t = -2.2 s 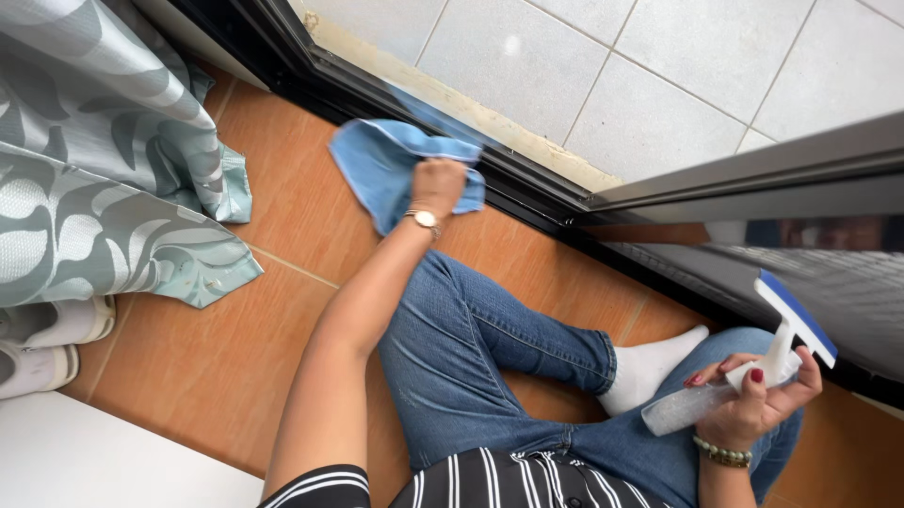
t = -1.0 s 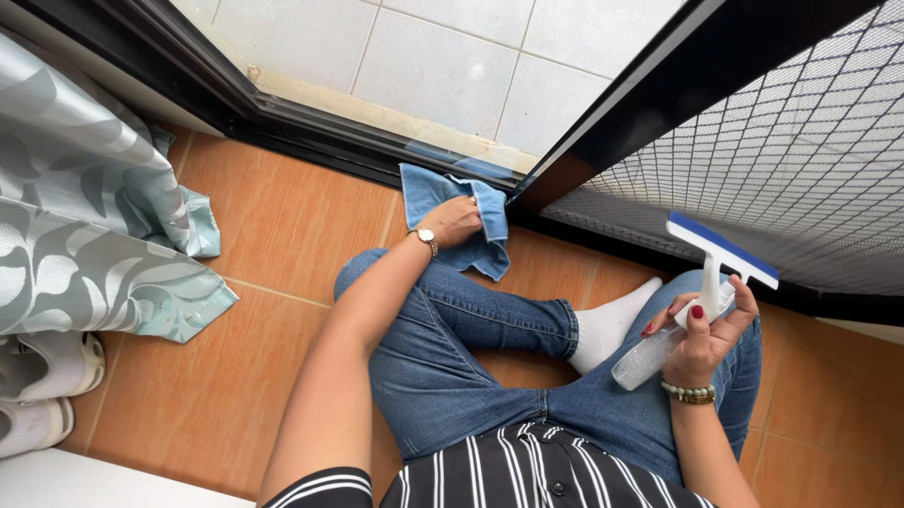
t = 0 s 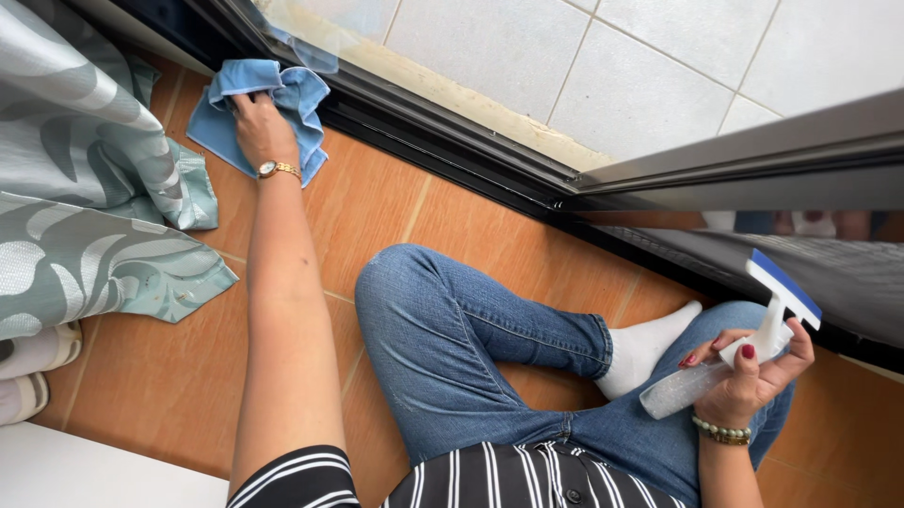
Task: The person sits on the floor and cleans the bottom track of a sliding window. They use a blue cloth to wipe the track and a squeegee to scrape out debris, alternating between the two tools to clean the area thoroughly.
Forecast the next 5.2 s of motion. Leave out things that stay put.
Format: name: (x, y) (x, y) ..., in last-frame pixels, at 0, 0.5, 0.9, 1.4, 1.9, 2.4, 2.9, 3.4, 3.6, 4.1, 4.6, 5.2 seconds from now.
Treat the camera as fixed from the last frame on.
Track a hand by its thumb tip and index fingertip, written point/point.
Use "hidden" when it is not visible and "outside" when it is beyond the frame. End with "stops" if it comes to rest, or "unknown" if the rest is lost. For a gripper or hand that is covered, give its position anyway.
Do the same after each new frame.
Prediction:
blue cloth: (268, 113) (298, 137) (454, 202) (553, 253) (532, 239) (494, 206) (439, 177) (475, 187) (461, 175) (424, 171) (339, 143) (270, 109)
white and blue spray-bottle squeegee: (754, 341) (750, 341) (767, 357) (775, 367) (787, 375) (789, 372) (786, 366) (789, 368) (789, 370) (790, 362) (786, 375) (783, 373)
left hand: (261, 102)/(263, 92) (322, 115)/(324, 119) (500, 196)/(500, 200) (602, 263)/(602, 266) (560, 243)/(559, 244) (524, 207)/(525, 202) (442, 168)/(441, 174) (523, 213)/(523, 217) (494, 188)/(500, 194) (476, 176)/(476, 184) (373, 124)/(376, 137) (293, 102)/(258, 70)
right hand: (746, 352)/(785, 332) (743, 350)/(780, 329) (757, 372)/(797, 350) (768, 380)/(816, 359) (784, 385)/(824, 366) (787, 382)/(828, 364) (781, 378)/(824, 360) (781, 380)/(816, 361) (779, 381)/(818, 361) (780, 378)/(814, 358) (785, 383)/(826, 363) (785, 374)/(832, 359)

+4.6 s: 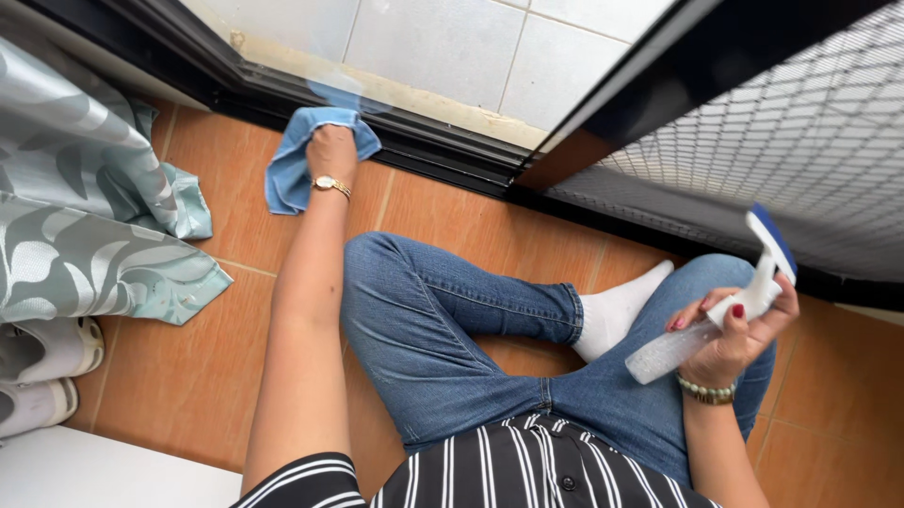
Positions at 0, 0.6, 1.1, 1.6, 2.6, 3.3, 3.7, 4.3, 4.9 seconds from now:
blue cloth: (311, 152) (249, 130) (238, 135) (216, 250) (239, 252) (243, 254) (241, 252) (225, 255) (234, 250)
white and blue spray-bottle squeegee: (737, 306) (737, 307) (739, 311) (573, 317) (217, 140) (192, 121) (190, 112) (188, 128) (197, 120)
left hand: (339, 132)/(345, 144) (269, 121)/(236, 98) (232, 113)/(221, 92) (204, 251)/(187, 244) (234, 259)/(220, 243) (239, 257)/(227, 246) stops
right hand: (735, 313)/(774, 289) (738, 306)/(783, 286) (743, 311)/(786, 290) (565, 355)/(598, 314) (215, 130)/(241, 108) (191, 108)/(207, 83) (186, 102)/(215, 88) (179, 123)/(221, 110) (196, 113)/(226, 100)

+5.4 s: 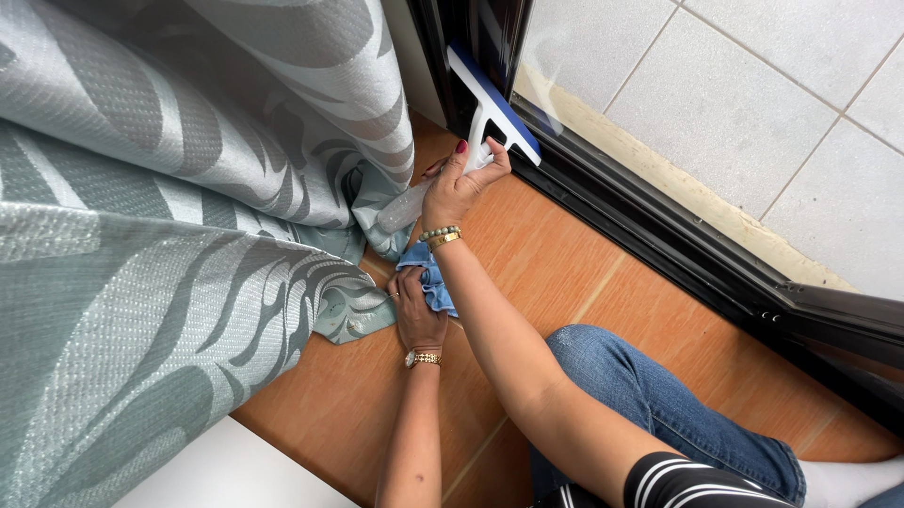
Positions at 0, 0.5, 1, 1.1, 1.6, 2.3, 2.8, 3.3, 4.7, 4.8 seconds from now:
blue cloth: (429, 277) (422, 276) (422, 274) (423, 273) (410, 277) (477, 315) (468, 70) (472, 109) (516, 149) (526, 141)
white and blue spray-bottle squeegee: (470, 155) (466, 149) (466, 148) (468, 148) (503, 240) (482, 316) stops
left hand: (435, 296)/(428, 273) (432, 293)/(427, 274) (435, 291)/(428, 271) (437, 290)/(429, 270) (431, 282)/(399, 268) (490, 343)/(488, 321) (414, 314)/(387, 285) (415, 318)/(391, 289) (428, 328)/(405, 293) (427, 325)/(407, 290)
right hand: (473, 141)/(501, 135) (463, 133)/(499, 128) (466, 129)/(503, 126) (467, 129)/(500, 127) (488, 225)/(525, 209) (469, 341)/(469, 321) (454, 99)/(460, 42) (474, 116)/(470, 121) (470, 145)/(463, 128) (472, 135)/(467, 122)

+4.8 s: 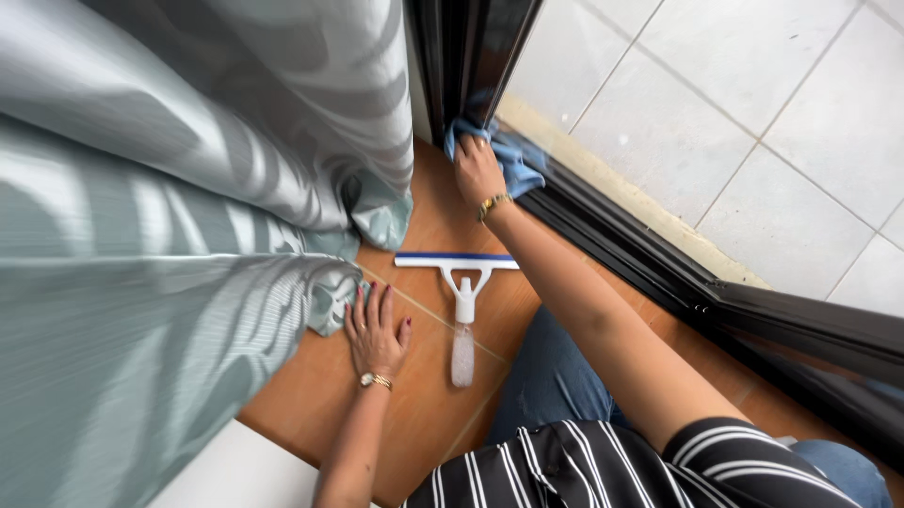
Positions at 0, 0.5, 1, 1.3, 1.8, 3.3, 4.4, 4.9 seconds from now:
blue cloth: (500, 158) (609, 235) (707, 332) (733, 348) (617, 327) (581, 288) stops
white and blue spray-bottle squeegee: (465, 305) (465, 305) (465, 305) (418, 332) (414, 322) (466, 198) stops
left hand: (410, 321)/(393, 290) (418, 318)/(391, 288) (416, 322)/(418, 314) (404, 321)/(408, 312) (405, 309)/(369, 283) (424, 216)/(415, 182) (429, 205)/(426, 171) (427, 209)/(427, 175)
right hand: (453, 151)/(448, 140) (620, 259)/(609, 248) (727, 358)/(732, 344) (759, 369)/(767, 354) (612, 336)/(609, 332) (435, 184)/(487, 158) (435, 167)/(479, 158) (437, 168)/(482, 158)

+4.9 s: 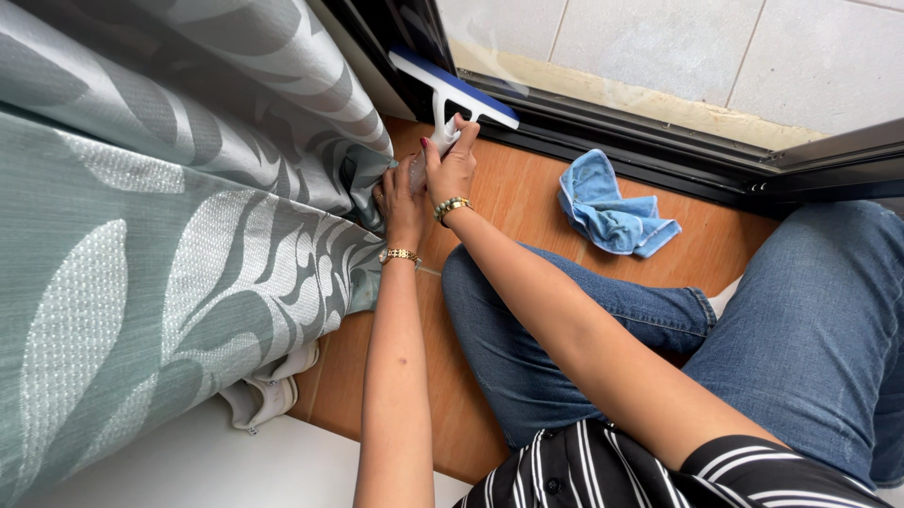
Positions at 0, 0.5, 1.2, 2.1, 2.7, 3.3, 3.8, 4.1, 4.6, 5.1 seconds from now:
blue cloth: (613, 209) (613, 209) (650, 206) (494, 97) (431, 83) (432, 114) (425, 102) (431, 129) (441, 133) (449, 95)
white and blue spray-bottle squeegee: (442, 137) (456, 149) (418, 229) (374, 196) (372, 189) (367, 179) (368, 176) (366, 169) stops
left hand: (431, 179)/(419, 145) (454, 189)/(444, 167) (457, 238)/(412, 237) (361, 158)/(362, 164) (370, 147)/(377, 165) (383, 144)/(377, 150) (388, 145)/(384, 153) (377, 137)/(377, 142) stops
right hand: (421, 132)/(459, 106) (451, 169)/(468, 122) (614, 233)/(609, 229) (480, 117)/(471, 110) (410, 132)/(410, 85) (450, 114)/(442, 91) (430, 106)/(433, 84) (439, 129)/(435, 107) (451, 136)/(440, 109) (450, 114)/(428, 94)

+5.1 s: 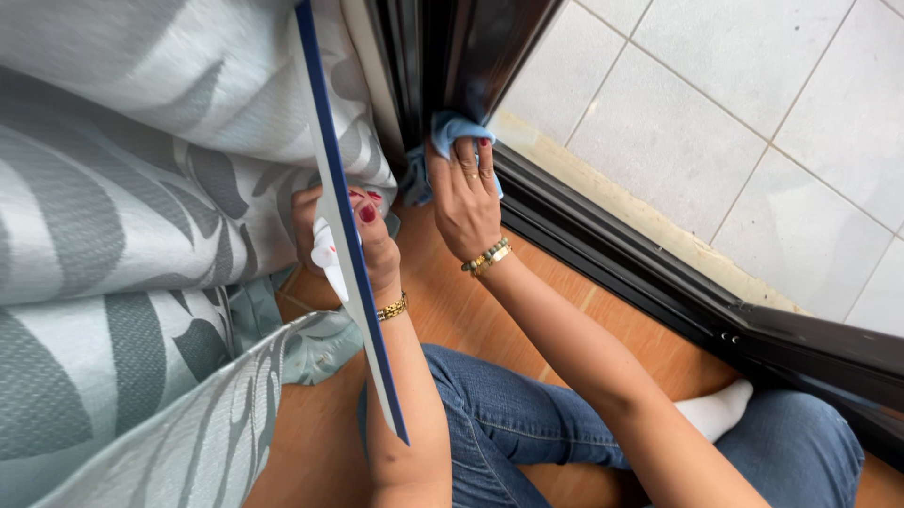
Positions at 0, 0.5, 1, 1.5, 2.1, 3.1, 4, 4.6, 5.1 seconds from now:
blue cloth: (452, 152) (447, 181) (480, 190) (504, 264) (523, 259) (648, 271) (521, 273) (617, 333) (487, 212)
right hand: (451, 178)/(431, 147) (418, 185)/(422, 169) (427, 189)/(430, 150) (540, 240)/(535, 228) (577, 236)/(545, 227) (633, 315)/(655, 293) (593, 284)/(611, 282) (686, 316)/(711, 333) (434, 186)/(430, 159)

